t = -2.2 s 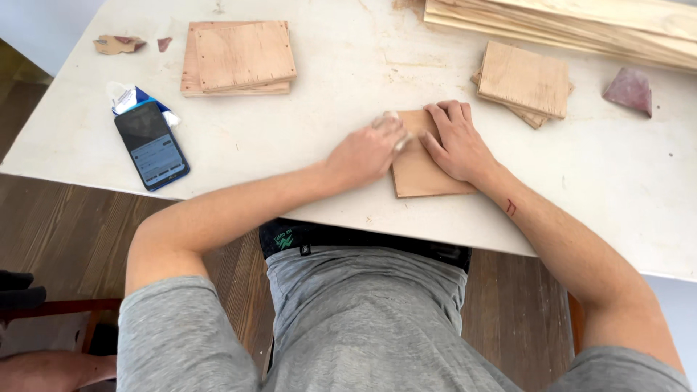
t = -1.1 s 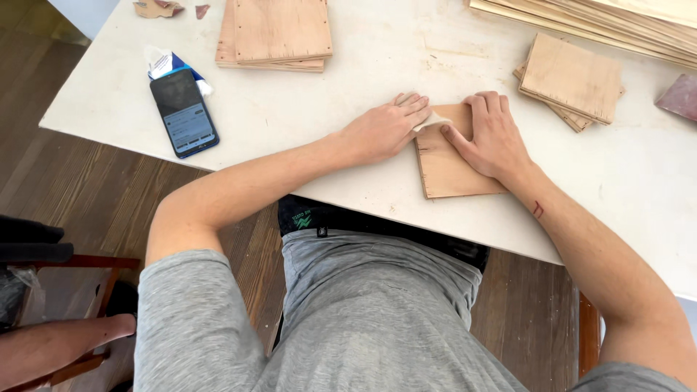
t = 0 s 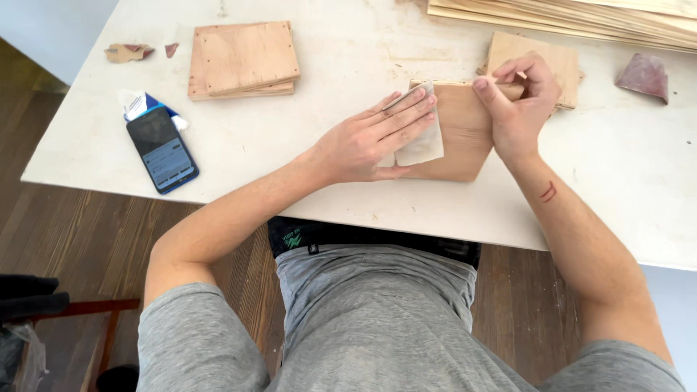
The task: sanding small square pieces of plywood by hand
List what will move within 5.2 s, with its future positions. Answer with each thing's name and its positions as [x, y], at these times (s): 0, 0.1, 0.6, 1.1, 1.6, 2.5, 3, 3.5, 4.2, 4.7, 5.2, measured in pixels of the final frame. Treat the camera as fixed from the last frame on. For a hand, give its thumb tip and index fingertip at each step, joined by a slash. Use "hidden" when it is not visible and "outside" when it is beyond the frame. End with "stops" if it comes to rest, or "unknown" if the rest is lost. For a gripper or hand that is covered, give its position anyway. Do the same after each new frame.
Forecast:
square plywood piece: [455, 131] [457, 133] [446, 130] [442, 133] [443, 136] [440, 134] [439, 139] stops
pale sandpaper sheet: [416, 128] [417, 128] [402, 128] [412, 113] [425, 116] [401, 102] [406, 107] [401, 96] [404, 115] [398, 111] [395, 95]
left hand: [418, 159]/[433, 115] [412, 164]/[436, 118] [395, 130]/[426, 111] [398, 115]/[430, 92] [413, 113]/[441, 93] [381, 96]/[418, 76] [397, 110]/[433, 88] [394, 101]/[426, 76] [398, 115]/[431, 98] [392, 112]/[428, 94] [387, 102]/[421, 76]
right hand: [478, 74]/[498, 77] [482, 81]/[504, 82] [452, 106]/[468, 83] [446, 113]/[459, 93] [452, 113]/[466, 106] [450, 118]/[472, 108] [445, 118]/[452, 105] [442, 121]/[453, 112] [443, 118]/[454, 113] [440, 123]/[454, 117] [437, 121]/[453, 120]

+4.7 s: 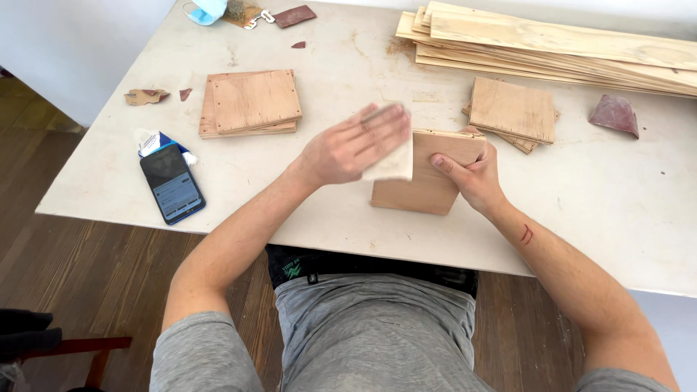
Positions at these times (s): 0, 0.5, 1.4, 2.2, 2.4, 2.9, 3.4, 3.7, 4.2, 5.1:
pale sandpaper sheet: [389, 147] [386, 133] [389, 113] [408, 115] stops
left hand: [384, 148]/[415, 132] [379, 140]/[409, 117] [389, 123]/[399, 108] [382, 136]/[386, 149] [383, 133]/[393, 143] [383, 131]/[379, 144] [362, 110]/[375, 128] [379, 122]/[386, 118] [376, 113]/[376, 121] [382, 119]/[393, 122]
right hand: [429, 157]/[441, 152] [426, 156]/[440, 154] [427, 164]/[436, 151] [432, 163]/[434, 132] [430, 165]/[435, 131] [429, 162]/[440, 123] [426, 160]/[435, 129] stops

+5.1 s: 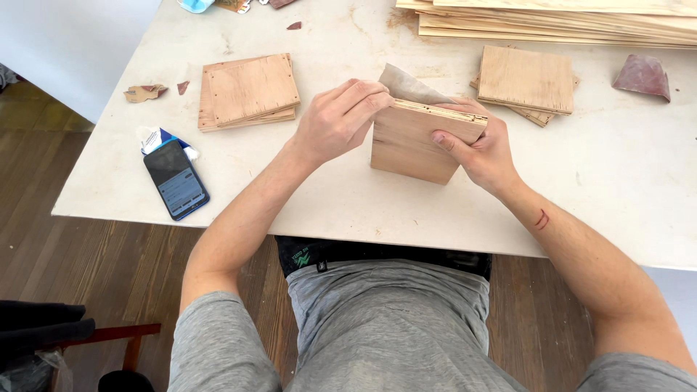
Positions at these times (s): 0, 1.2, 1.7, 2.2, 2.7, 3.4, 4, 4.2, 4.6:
square plywood piece: [424, 139] [437, 137] [482, 120] [452, 128] [428, 138] stops
pale sandpaper sheet: [409, 87] [414, 78] [461, 58] [436, 69] [469, 87] [418, 81] [438, 63] [431, 68] [440, 67]
left hand: [379, 99]/[392, 102] [350, 95]/[357, 95] [403, 163]/[426, 148] [393, 110]/[393, 108] [422, 140]/[427, 109] [422, 154]/[417, 143] [423, 151]/[425, 123] [419, 154]/[423, 136] [418, 158]/[426, 122]
right hand: [432, 135]/[435, 110] [453, 122]/[457, 99] [506, 99]/[504, 83] [473, 111]/[474, 89] [479, 113]/[494, 114] [427, 135]/[420, 91] [436, 119]/[436, 73] [429, 133]/[425, 94] [442, 119]/[441, 79]

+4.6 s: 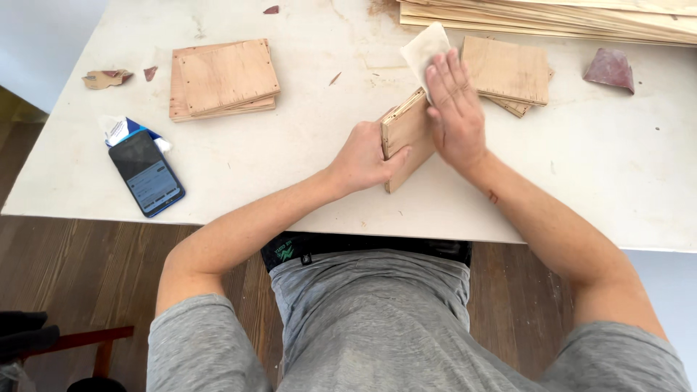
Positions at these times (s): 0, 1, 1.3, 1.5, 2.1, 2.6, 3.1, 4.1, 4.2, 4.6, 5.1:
square plywood piece: [415, 131] [412, 122] [411, 120] [413, 121] [407, 128] [402, 128] [411, 125] [407, 119] [414, 106] [419, 132] [403, 133]
pale sandpaper sheet: [429, 57] [390, 88] [388, 81] [389, 79] [408, 60] [394, 77] [430, 45] [423, 44] [448, 36] [426, 53] [403, 96]
left hand: [406, 149]/[414, 112] [403, 149]/[384, 151] [407, 141]/[376, 152] [405, 144]/[384, 147] [400, 142]/[411, 108] [406, 144]/[384, 148] [398, 144]/[404, 119] [396, 138]/[387, 134] [403, 133]/[397, 106] [394, 156]/[426, 121] [400, 140]/[387, 145]
right hand: [431, 109]/[430, 68] [398, 148]/[390, 110] [397, 138]/[391, 102] [404, 140]/[393, 103] [418, 109]/[413, 72] [413, 133]/[401, 91] [434, 89]/[435, 59] [428, 93]/[426, 59] [452, 81]/[453, 41] [439, 99]/[442, 61] [426, 103]/[426, 104]

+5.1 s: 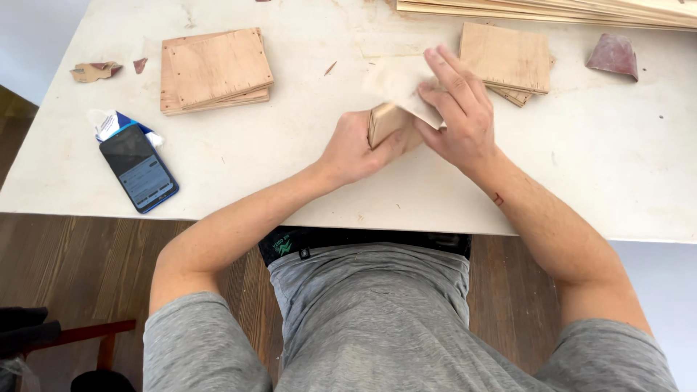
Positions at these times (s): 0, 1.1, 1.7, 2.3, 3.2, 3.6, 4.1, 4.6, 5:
square plywood piece: [401, 125] [410, 108] [419, 110] [413, 111] [411, 113] [405, 113] [418, 112] stops
pale sandpaper sheet: [401, 87] [408, 89] [450, 60] [424, 116] [435, 84] [432, 72] [460, 52] [465, 46] [457, 48]
left hand: [398, 133]/[385, 138] [396, 138]/[397, 133] [401, 133]/[409, 120] [401, 133]/[403, 128] [401, 136]/[403, 130] [399, 134]/[402, 126] [401, 136]/[411, 111] [400, 143]/[410, 119] [399, 141]/[411, 111]
right hand: [424, 94]/[424, 95] [399, 146]/[386, 96] [436, 102]/[429, 64] [410, 131]/[406, 121] [406, 125]/[398, 79] [407, 118]/[395, 77] [431, 85]/[420, 52] [451, 78]/[428, 48] [446, 85]/[423, 53]

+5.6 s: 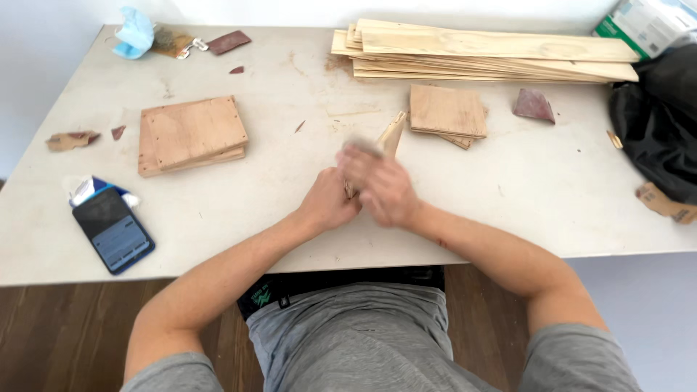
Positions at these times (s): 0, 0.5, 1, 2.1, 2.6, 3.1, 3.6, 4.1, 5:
square plywood piece: [383, 147] [385, 150] [373, 159] [381, 157] [380, 156] [377, 157] [376, 156] [371, 163] [378, 185]
pale sandpaper sheet: [362, 152] [363, 152] [381, 129] [372, 142] [370, 140] [370, 138] [375, 134] [390, 118] [403, 121]
left hand: [360, 189]/[353, 193] [366, 185]/[367, 176] [369, 183]/[365, 181] [366, 188]/[363, 185] [366, 188]/[356, 190] [364, 188]/[352, 194] [364, 183]/[357, 188] [366, 181]/[373, 165] [370, 214]/[374, 211]
right hand: [361, 198]/[334, 168] [360, 200]/[337, 166] [373, 171]/[353, 141] [369, 189]/[344, 158] [368, 190]/[343, 156] [371, 187]/[347, 154] [372, 182]/[349, 149] [377, 155]/[363, 125] [408, 132]/[400, 133]

